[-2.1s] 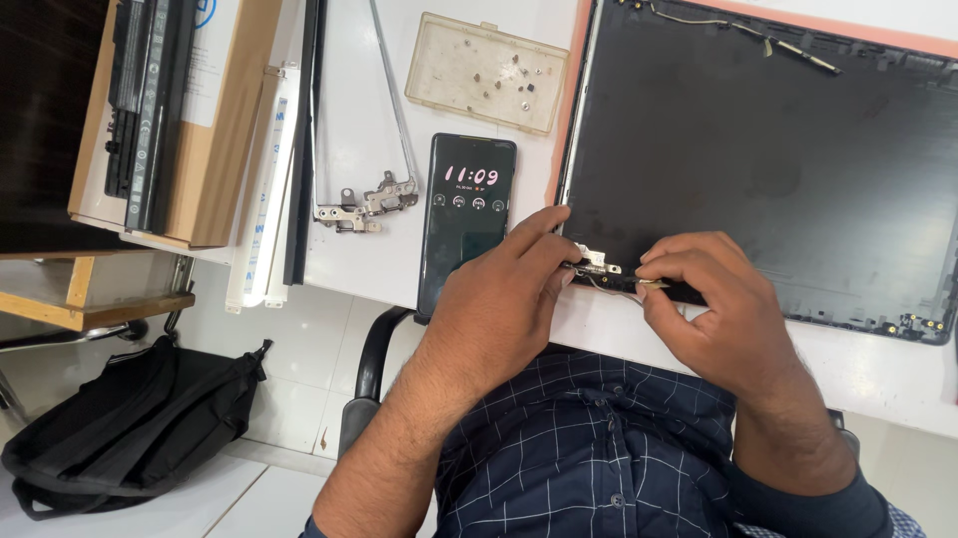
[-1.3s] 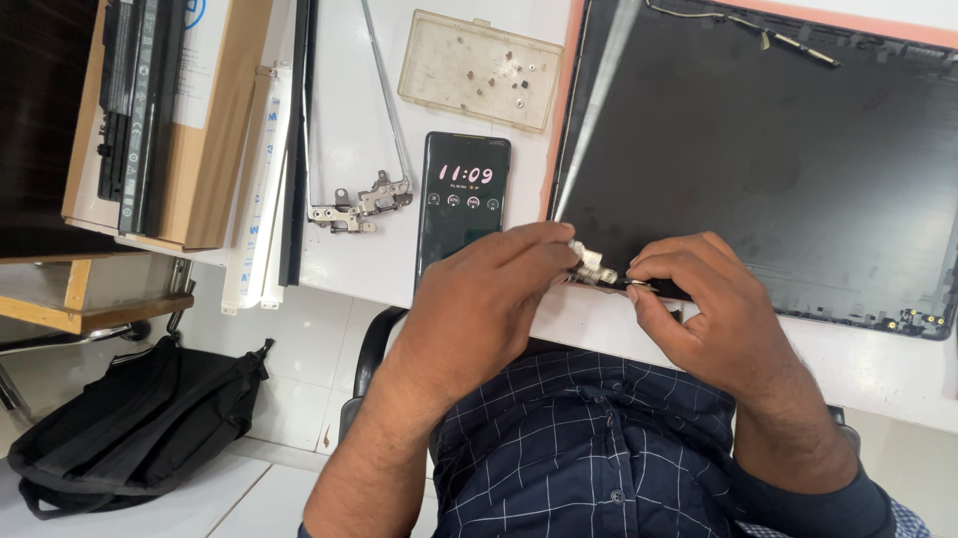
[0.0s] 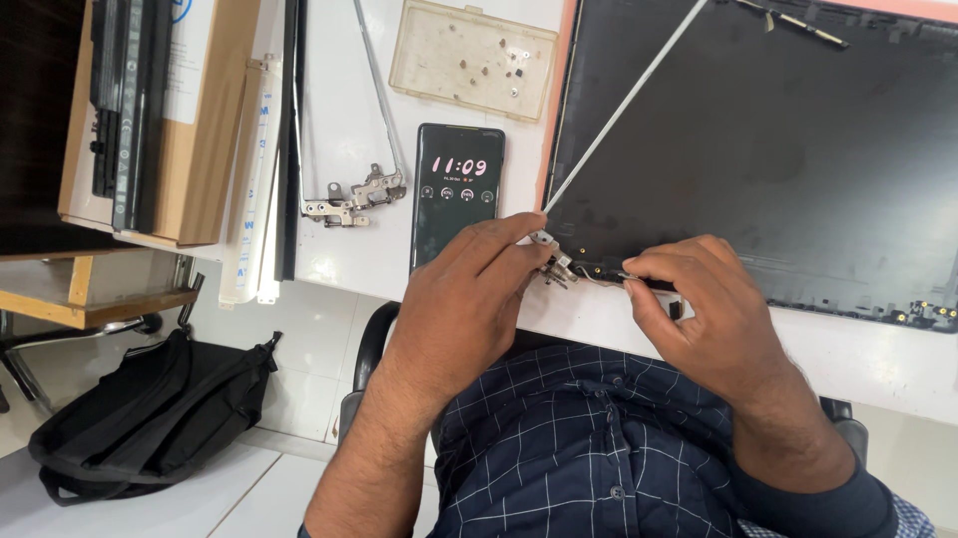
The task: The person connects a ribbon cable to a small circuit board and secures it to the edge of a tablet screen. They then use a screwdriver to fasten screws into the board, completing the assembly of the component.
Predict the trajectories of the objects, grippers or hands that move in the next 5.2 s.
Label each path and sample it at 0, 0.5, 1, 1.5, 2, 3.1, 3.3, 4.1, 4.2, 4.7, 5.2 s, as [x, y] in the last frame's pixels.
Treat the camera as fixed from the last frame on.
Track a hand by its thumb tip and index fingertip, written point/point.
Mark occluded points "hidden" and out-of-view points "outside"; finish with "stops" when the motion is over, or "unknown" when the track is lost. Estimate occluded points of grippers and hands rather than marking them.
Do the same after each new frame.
metal laptop hinge with long arm: [551, 251] [506, 243] [456, 265] [439, 274] [356, 290] [392, 286] [425, 286] [441, 295] [442, 296] [431, 287] [427, 288]
display cable with white label: [623, 279] [557, 285] [493, 299] [451, 315] [327, 337] [431, 260] [446, 255] [481, 306] [480, 311] [473, 305] [479, 294]
left hand: [529, 273]/[541, 249] [485, 268]/[486, 244] [447, 277]/[447, 255] [414, 299]/[425, 267] [348, 337]/[358, 301] [387, 306]/[384, 264] [416, 300]/[417, 281] [425, 303]/[426, 287] [425, 304]/[426, 289] [415, 294]/[416, 281] [412, 297]/[411, 284]
right hand: [631, 286]/[634, 268] [566, 299]/[566, 288] [487, 302]/[490, 284] [465, 317]/[446, 302] [343, 337]/[320, 322] [425, 255]/[433, 245] [441, 253]/[452, 241] [501, 323]/[497, 317] [500, 326]/[495, 323] [490, 320]/[487, 311] [488, 306]/[489, 292]

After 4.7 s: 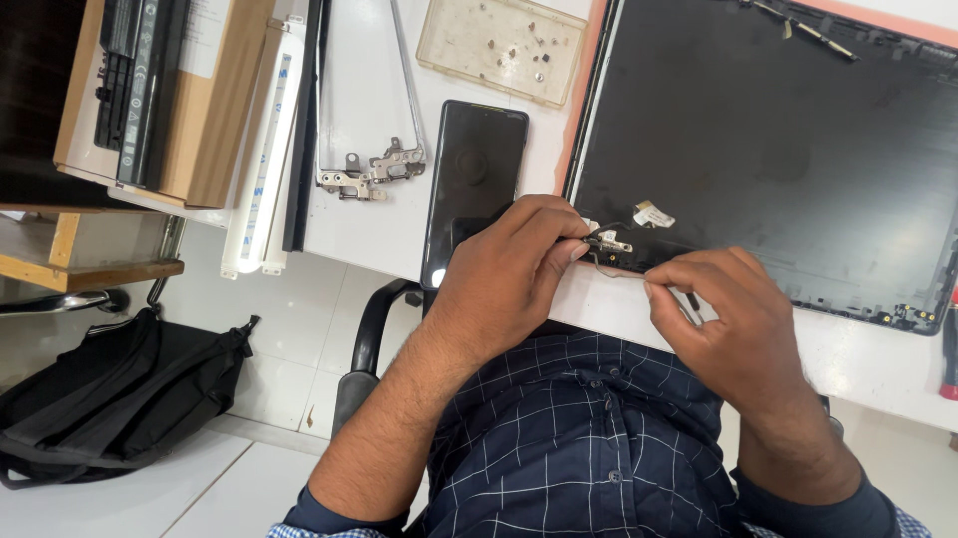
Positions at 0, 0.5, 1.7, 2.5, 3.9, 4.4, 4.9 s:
metal laptop hinge with long arm: [603, 239] [605, 239] [594, 225] [603, 251] [528, 274] [587, 249] [599, 245]
display cable with white label: [632, 269] [641, 255] [635, 226] [646, 277] [608, 281] [650, 267] [662, 265]
left hand: [581, 247]/[580, 231] [583, 250]/[579, 233] [577, 240]/[575, 223] [571, 269]/[593, 245] [510, 278]/[508, 243] [563, 281]/[570, 249] [578, 274]/[577, 248]
right hand: [654, 287]/[655, 276] [655, 270]/[656, 253] [635, 254]/[635, 228] [606, 317]/[621, 308] [525, 238]/[533, 223] [587, 220]/[595, 205] [614, 215]/[617, 209]

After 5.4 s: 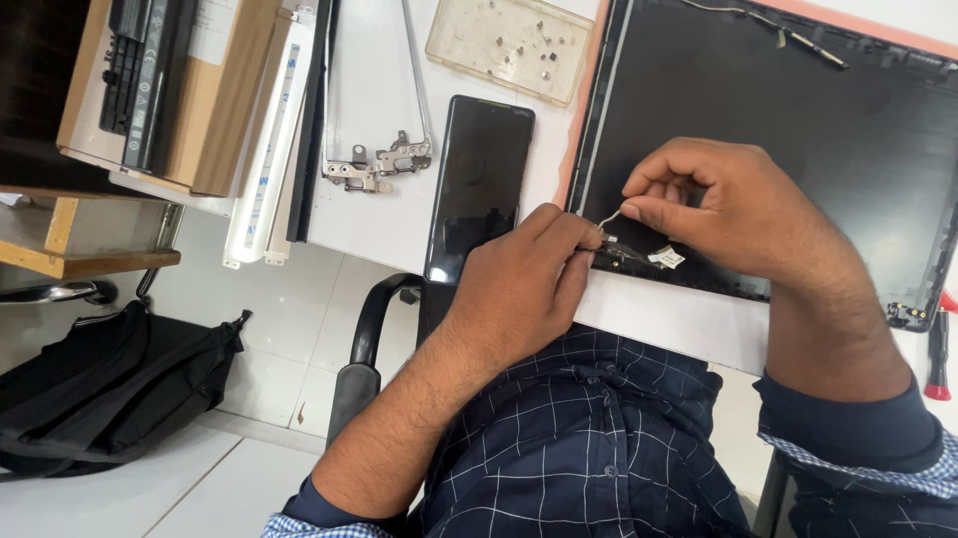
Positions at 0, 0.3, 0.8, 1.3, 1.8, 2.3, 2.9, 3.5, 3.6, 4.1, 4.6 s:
metal laptop hinge with long arm: [606, 241] [615, 241] [627, 244] [635, 244] [629, 242] [646, 243] [652, 244] stops
display cable with white label: [623, 214] [628, 212] [628, 209] [638, 204] [677, 243] [706, 220] [707, 228] [704, 232] [704, 232] [705, 233] [710, 227]
left hand: [584, 260]/[586, 244] [594, 259]/[594, 249] [605, 260]/[605, 245] [614, 256]/[615, 243] [606, 259]/[605, 246] [618, 256]/[620, 243] [623, 258]/[626, 245] [620, 269]/[622, 250] stops
right hand: [628, 212]/[631, 194] [635, 212]/[633, 193] [637, 205]/[637, 190] [648, 196]/[647, 181] [660, 265]/[651, 240] [690, 227]/[681, 216] [689, 236]/[684, 225] [684, 241]/[677, 228] [684, 242]/[677, 230] [685, 240]/[681, 232] [695, 230]/[689, 219]

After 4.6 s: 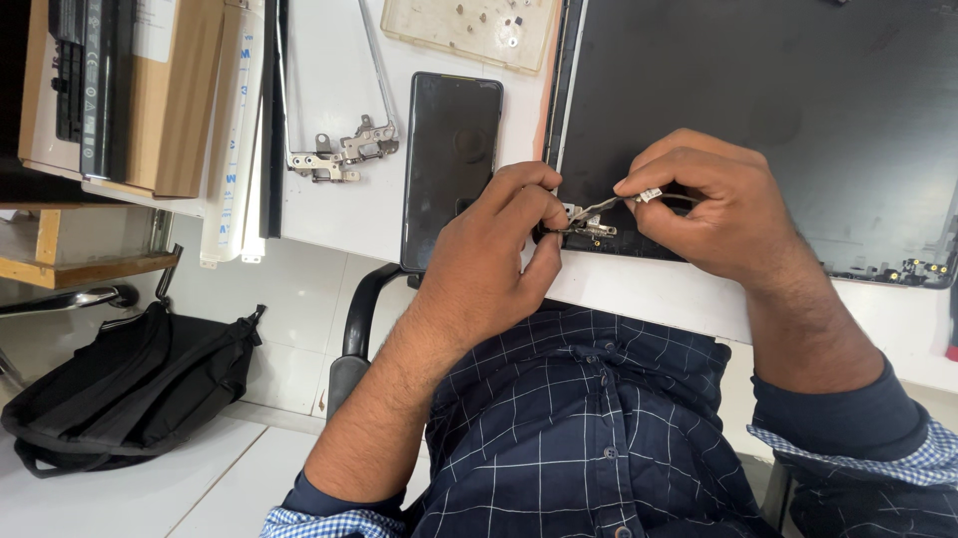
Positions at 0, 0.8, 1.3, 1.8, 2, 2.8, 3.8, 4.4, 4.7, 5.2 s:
metal laptop hinge with long arm: [584, 223] [591, 226] [579, 227] [579, 229] [580, 233] [552, 212] [531, 210] [517, 167] [520, 119] [523, 109]
display cable with white label: [648, 196] [635, 187] [647, 195] [650, 199] [649, 199] [626, 187] [602, 181] [584, 146] [590, 109] [592, 107]
left hand: [552, 244]/[552, 226] [564, 246]/[556, 226] [550, 240]/[543, 225] [545, 246]/[545, 226] [529, 247]/[545, 224] [536, 229]/[534, 176] [516, 198]/[513, 150] [503, 164]/[506, 115] [511, 120]/[512, 71] [512, 117]/[506, 66]
right hand: [635, 199]/[626, 188] [624, 191]/[614, 177] [631, 200]/[621, 189] [634, 204]/[623, 191] [633, 204]/[622, 191] [645, 246]/[624, 225] [556, 241]/[556, 228] [553, 205]/[547, 193] [561, 171]/[554, 156] [599, 121]/[606, 95]

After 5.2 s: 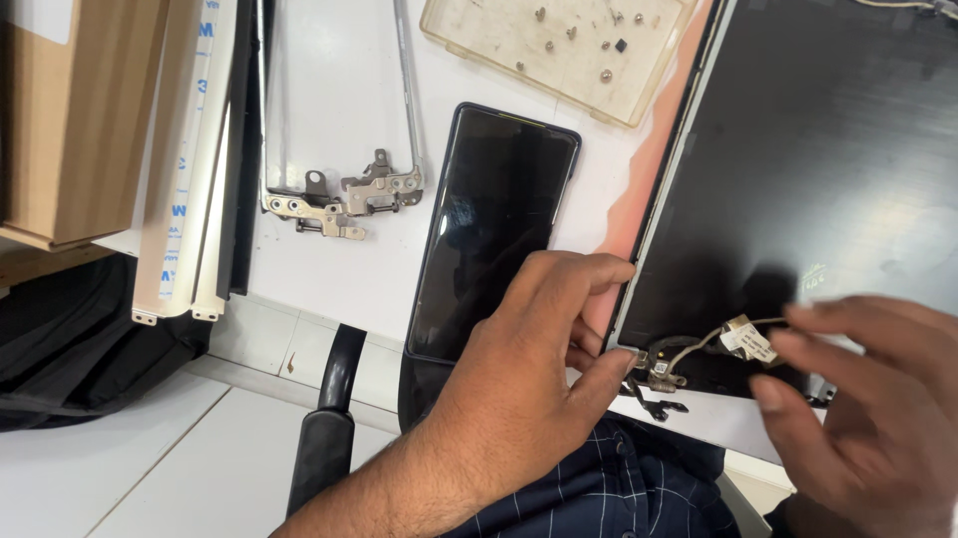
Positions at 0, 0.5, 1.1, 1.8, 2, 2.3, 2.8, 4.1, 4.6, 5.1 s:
metal laptop hinge with long arm: [647, 365] [700, 398] [776, 375] [762, 357] [779, 358] [734, 342] [696, 344] [666, 357] [659, 332] [659, 336]
display cable with white label: [745, 341] [724, 383] [740, 351] [715, 351] [707, 348] [692, 334] [673, 332] [728, 287] stops
left hand: [621, 363]/[624, 268] [674, 395]/[688, 289] [753, 363]/[775, 224] [736, 353]/[770, 231] [755, 347]/[806, 214] [707, 338]/[745, 207] [676, 332]/[723, 208] [647, 324]/[684, 197] [654, 301]/[652, 129] [650, 301]/[668, 141]
right hand: [752, 367]/[780, 341] [744, 395]/[758, 382] [796, 367]/[795, 339] [810, 377]/[812, 370] [808, 378]/[812, 376] [774, 366]/[776, 365] [758, 363]/[743, 357] [730, 296]/[685, 243] [709, 258]/[669, 205] [708, 278]/[684, 215]

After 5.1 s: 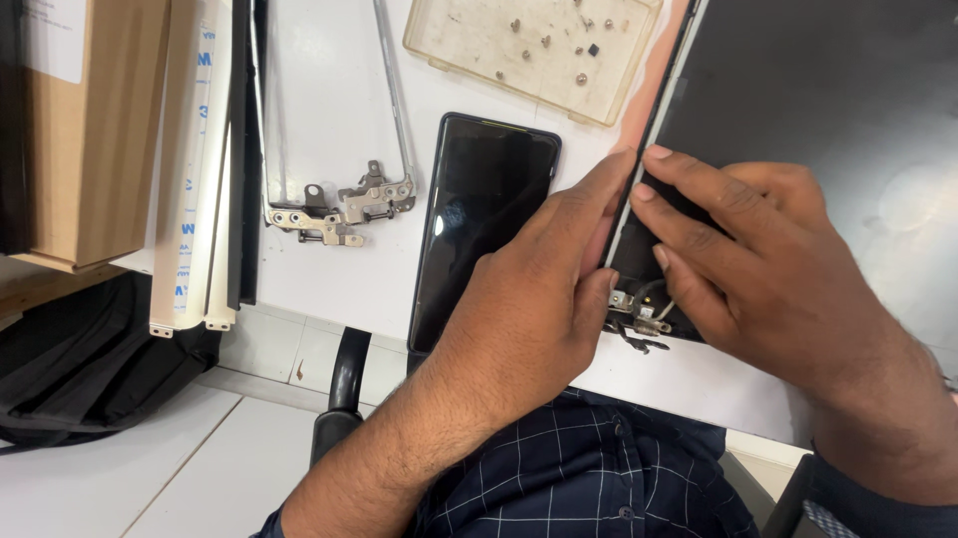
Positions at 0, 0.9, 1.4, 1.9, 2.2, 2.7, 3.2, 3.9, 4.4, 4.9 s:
metal laptop hinge with long arm: [624, 306] [666, 329] [697, 353] [723, 278] [772, 219] [818, 388] outside outside outside outside
left hand: [615, 278]/[617, 146] [652, 303]/[671, 191] [673, 324]/[693, 206] [695, 251]/[717, 117] [739, 196]/[753, 60] [777, 348]/[817, 203] outside outside outside outside/[785, 510]
right hand: [666, 256]/[641, 205] [726, 212]/[721, 117] [804, 160]/[852, 18] outside outside outside outside outside outside outside

